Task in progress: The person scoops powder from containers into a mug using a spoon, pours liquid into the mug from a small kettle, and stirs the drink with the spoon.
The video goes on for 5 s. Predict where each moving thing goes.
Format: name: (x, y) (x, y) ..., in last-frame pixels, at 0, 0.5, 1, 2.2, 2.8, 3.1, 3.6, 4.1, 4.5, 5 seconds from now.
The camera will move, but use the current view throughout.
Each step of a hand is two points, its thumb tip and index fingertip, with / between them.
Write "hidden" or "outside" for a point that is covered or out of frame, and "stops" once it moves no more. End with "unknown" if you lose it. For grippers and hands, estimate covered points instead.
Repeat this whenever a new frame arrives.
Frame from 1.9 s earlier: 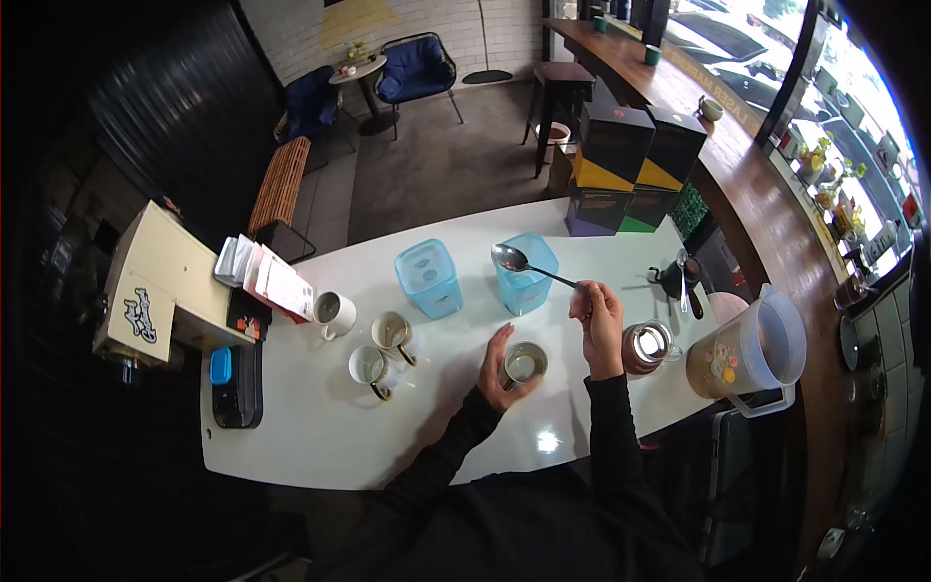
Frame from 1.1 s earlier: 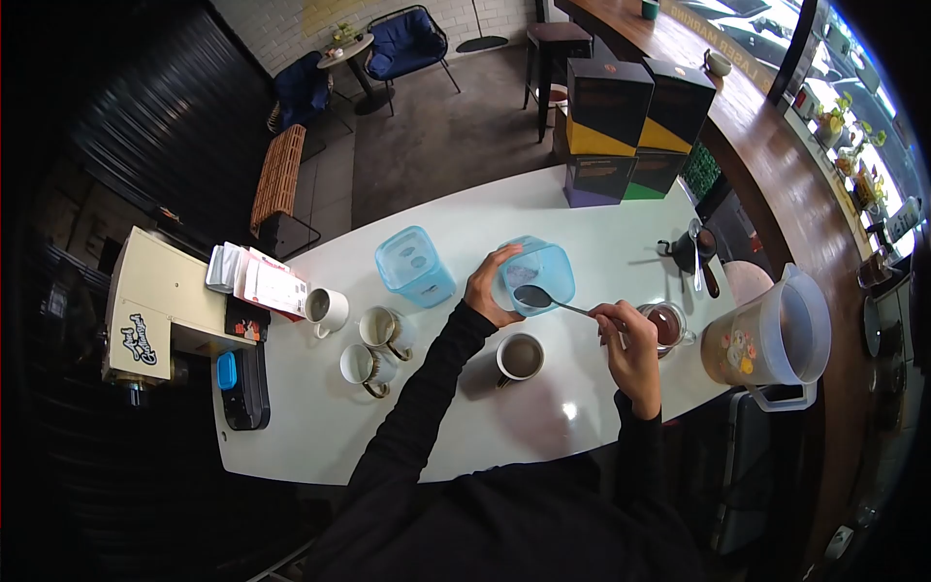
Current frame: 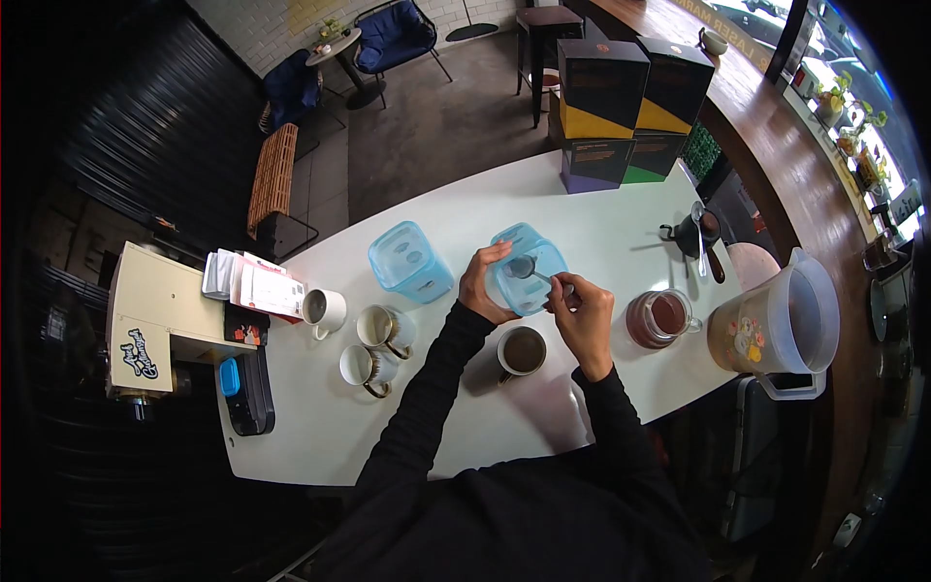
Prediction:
long dark metal spoon: (543, 278) (539, 277) (539, 277) (587, 275) (594, 327) (576, 345) (572, 340) (593, 322) (595, 313) (590, 295)
blue container with white powder: (525, 272) (524, 270) (526, 270) (524, 238) stops
left hand: (537, 298)/(506, 245) (538, 300)/(503, 243) (538, 301)/(507, 246) (529, 274)/(495, 210) (499, 335)/(484, 293) (503, 375)/(488, 323) (526, 381)/(503, 317) (533, 376)/(516, 326) (528, 365)/(507, 315) (468, 330)/(441, 306)
right hand: (553, 276)/(553, 277) (546, 276)/(546, 275) (547, 275)/(546, 276) (641, 275)/(623, 276) (663, 318)/(643, 319) (631, 345)/(622, 348) (625, 353)/(618, 353) (658, 332)/(641, 330) (657, 317)/(639, 315) (658, 299)/(639, 299)

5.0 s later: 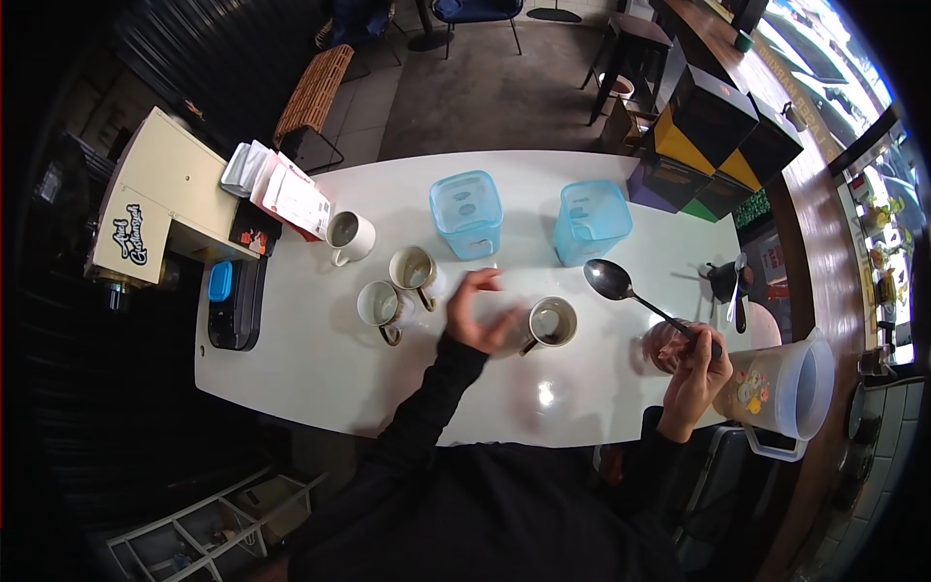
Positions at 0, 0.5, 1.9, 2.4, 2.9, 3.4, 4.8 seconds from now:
long dark metal spoon: (649, 306) (641, 270) (617, 285) (617, 283) (603, 281) (600, 278) (622, 288)
blue container with white powder: (591, 221) (591, 221) (591, 221) (589, 261) (590, 264) (591, 266) (597, 262)
blue container with pink powder: (467, 215) (477, 216) (488, 220) stops
left hand: (516, 302)/(496, 269) (492, 241)/(443, 171) (584, 280)/(576, 216) (585, 292)/(584, 217) unknown
right hand: (708, 330)/(690, 324) (700, 288)/(680, 283) (636, 300)/(631, 297) (629, 305)/(629, 294) (610, 287)/(613, 280) (611, 283)/(613, 280) (661, 303)/(648, 299)

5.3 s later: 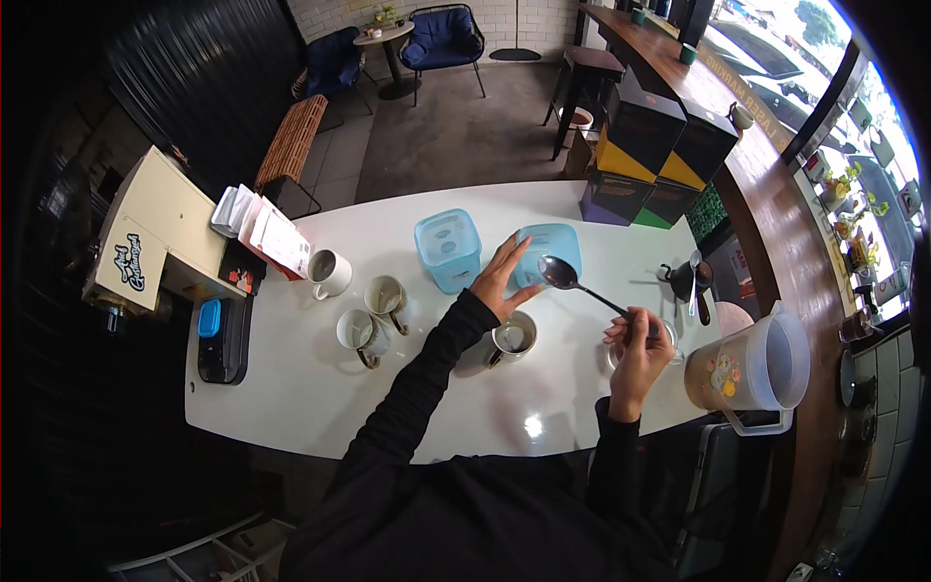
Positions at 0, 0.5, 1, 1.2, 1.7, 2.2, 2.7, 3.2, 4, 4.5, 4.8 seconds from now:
long dark metal spoon: (595, 295) (591, 328) (564, 343) (565, 345) (561, 310) (505, 290) (507, 291) (514, 294) (525, 302) (577, 312) (589, 329)
blue container with pink powder: (448, 250) (448, 250) (446, 249) (448, 247) (480, 282) (484, 286) (496, 288) (495, 289) (496, 291) (467, 278) (467, 277)
left hand: (540, 291)/(528, 231) (501, 278)/(488, 229) (468, 270)/(414, 214) (470, 268)/(418, 212) (492, 306)/(457, 249) (496, 312)/(459, 256) (509, 314)/(470, 256) (511, 315)/(471, 253) (511, 318)/(473, 251) (484, 304)/(441, 246) (485, 301)/(441, 244)
right hand: (644, 308)/(628, 307) (643, 335)/(630, 334) (599, 359)/(594, 354) (603, 362)/(598, 355) (613, 322)/(605, 318) (509, 290)/(513, 289) (516, 293)/(518, 293) (531, 298)/(532, 299) (563, 305)/(557, 306) (642, 316)/(628, 317) (642, 330)/(631, 331)

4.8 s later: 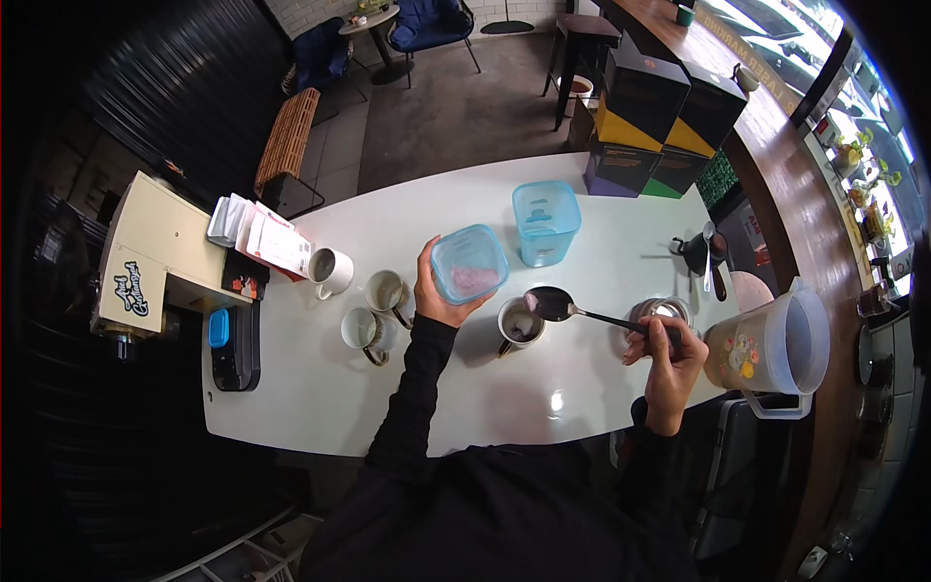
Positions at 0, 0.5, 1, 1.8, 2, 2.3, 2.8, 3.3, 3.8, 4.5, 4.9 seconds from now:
long dark metal spoon: (598, 316) (577, 325) (578, 314) (507, 261) (500, 263) (488, 262) stops
small silver spoon: (708, 256) (708, 256) (708, 256) (708, 256) (708, 256) (708, 256) (708, 256) (705, 255) (710, 291) (676, 329) (695, 291)
left hand: (489, 289)/(438, 234) (491, 292)/(441, 238) (493, 296)/(440, 242) (493, 281)/(439, 223) (491, 274)/(433, 218) (494, 282)/(432, 219) (535, 346)/(512, 291) (544, 336)/(510, 281) stops
right hand: (654, 316)/(642, 317) (614, 334)/(608, 333) (629, 328)/(622, 325) (532, 256)/(527, 255) (517, 264)/(517, 246) (649, 290)/(656, 266) (715, 291)/(732, 271) (700, 270)/(712, 273) (714, 310)/(715, 318) (676, 330)/(683, 341) (719, 281)/(728, 271)

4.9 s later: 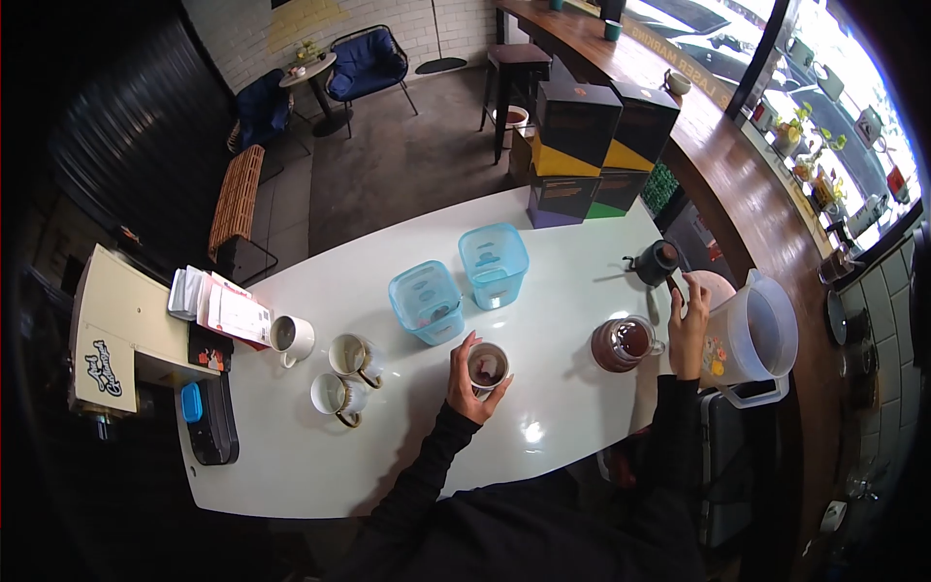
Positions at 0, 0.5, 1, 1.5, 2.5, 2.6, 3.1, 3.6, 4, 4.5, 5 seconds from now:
small black gooseneck kettle: (656, 263) (655, 265) (654, 264) (648, 259) (561, 325) (561, 324) (561, 324) (562, 314) stops
left hand: (508, 375)/(471, 329) (510, 376)/(474, 332) (510, 376)/(475, 332) (509, 376)/(473, 331) (508, 385)/(479, 341) stops
right hand: (674, 289)/(682, 278) (663, 294)/(678, 247) (662, 280)/(674, 238) (664, 280)/(674, 230) (586, 356)/(572, 305) (586, 358)/(570, 306) (584, 360)/(568, 308) (585, 353)/(569, 298) (588, 358)/(571, 306) (592, 357)/(579, 300) (590, 356)/(577, 302)

